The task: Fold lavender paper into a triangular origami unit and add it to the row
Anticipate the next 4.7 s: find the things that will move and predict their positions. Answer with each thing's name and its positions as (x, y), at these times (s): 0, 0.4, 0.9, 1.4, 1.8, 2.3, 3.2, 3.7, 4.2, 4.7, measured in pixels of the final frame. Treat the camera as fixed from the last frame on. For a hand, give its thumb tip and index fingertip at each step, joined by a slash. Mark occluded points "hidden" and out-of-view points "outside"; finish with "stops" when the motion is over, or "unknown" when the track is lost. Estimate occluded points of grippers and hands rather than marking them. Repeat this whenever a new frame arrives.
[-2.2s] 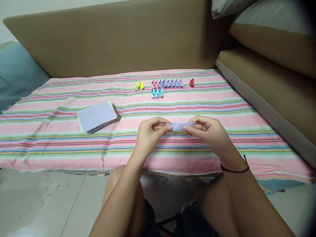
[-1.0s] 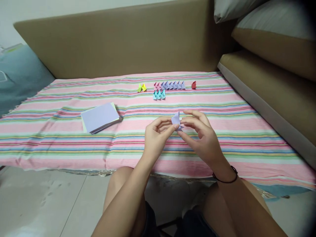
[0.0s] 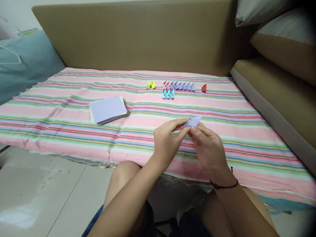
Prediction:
left hand: (191, 127)/(191, 121) (191, 128)/(190, 125) (194, 130)/(197, 126) (194, 130)/(196, 124) (197, 130)/(195, 123) (196, 131)/(197, 126) (196, 131)/(193, 123) (189, 124)/(185, 120) (185, 123)/(178, 118) (188, 123)/(183, 124)
right hand: (191, 129)/(188, 127) (191, 128)/(186, 122) (194, 127)/(192, 127) (195, 126)/(192, 125) (196, 125)/(192, 122) (195, 125)/(193, 126) (197, 125)/(195, 123) (191, 127)/(193, 120) stops

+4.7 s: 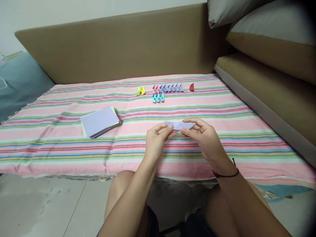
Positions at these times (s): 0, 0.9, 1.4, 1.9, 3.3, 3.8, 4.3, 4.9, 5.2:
folded lavender origami unit: (179, 126) (178, 131) (179, 132) (180, 132) (178, 129) (179, 131) (178, 130) (175, 126) (176, 128)
left hand: (176, 126)/(173, 127) (180, 131)/(177, 131) (180, 133)/(177, 129) (183, 134)/(177, 129) (179, 129)/(175, 141) (176, 128)/(174, 141) (178, 131)/(175, 128) (173, 123)/(169, 119) (174, 124)/(174, 119)
right hand: (181, 129)/(183, 122) (180, 134)/(180, 127) (181, 133)/(182, 131) (181, 132)/(182, 131) (181, 130)/(180, 134) (181, 131)/(182, 130) (183, 129)/(180, 127) (183, 128)/(179, 121) (183, 128)/(179, 123)

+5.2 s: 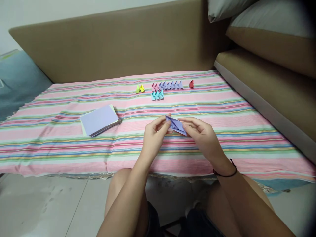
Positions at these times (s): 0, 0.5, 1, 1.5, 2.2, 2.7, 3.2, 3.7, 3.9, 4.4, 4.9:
folded lavender origami unit: (176, 125) (177, 126) (178, 125) (172, 129) (171, 128) (172, 128) (172, 127) (170, 120) (167, 123) (170, 129) (169, 129)
left hand: (173, 121)/(174, 116) (175, 125)/(173, 116) (178, 130)/(176, 125) (174, 129)/(166, 122) (174, 130)/(174, 125) (174, 131)/(175, 127) (173, 125)/(172, 124) (176, 122)/(177, 123) (174, 122)/(169, 127) (175, 123)/(173, 124) (176, 124)/(172, 123)
right hand: (182, 125)/(178, 120) (182, 129)/(178, 125) (185, 126)/(178, 123) (178, 131)/(172, 125) (179, 130)/(173, 126) (178, 130)/(175, 124) (178, 128)/(174, 123) (178, 128)/(172, 123) (177, 127)/(172, 121) (175, 130)/(176, 131) (174, 131)/(174, 137)

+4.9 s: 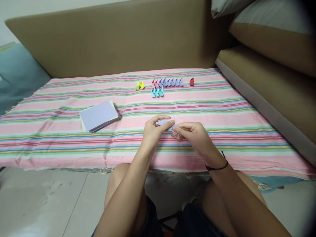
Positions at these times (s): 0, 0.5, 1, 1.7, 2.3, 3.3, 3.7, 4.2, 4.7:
folded lavender origami unit: (167, 125) (169, 126) (177, 123) (173, 122) (172, 122) (162, 112) (162, 110) (178, 82) (182, 83)
left hand: (175, 121)/(171, 120) (173, 120)/(168, 117) (177, 120)/(176, 114) (172, 119)/(170, 118) (160, 114)/(163, 117) (167, 119)/(163, 107) (161, 106)/(159, 106) (142, 99)/(147, 104) (142, 101)/(148, 107)
right hand: (172, 127)/(172, 134) (172, 127)/(175, 137) (178, 121)/(175, 129) (180, 118)/(176, 120) (181, 124)/(179, 124) (173, 118)/(170, 118) (170, 110)/(171, 113) (182, 86)/(183, 89) (184, 84)/(186, 83)

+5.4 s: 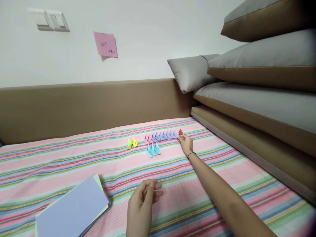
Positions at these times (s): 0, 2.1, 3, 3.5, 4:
lavender paper sheet: (72, 210) (74, 224) (178, 203) (199, 208) (199, 222)

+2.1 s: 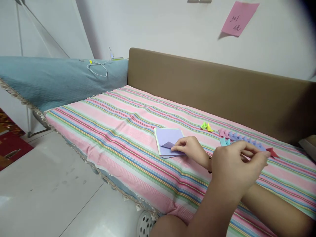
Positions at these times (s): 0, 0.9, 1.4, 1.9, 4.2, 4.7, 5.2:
lavender paper sheet: (169, 140) (256, 192) (277, 217) (279, 224) outside outside outside
right hand: (172, 148)/(174, 151) (276, 195)/(277, 202) outside outside unknown

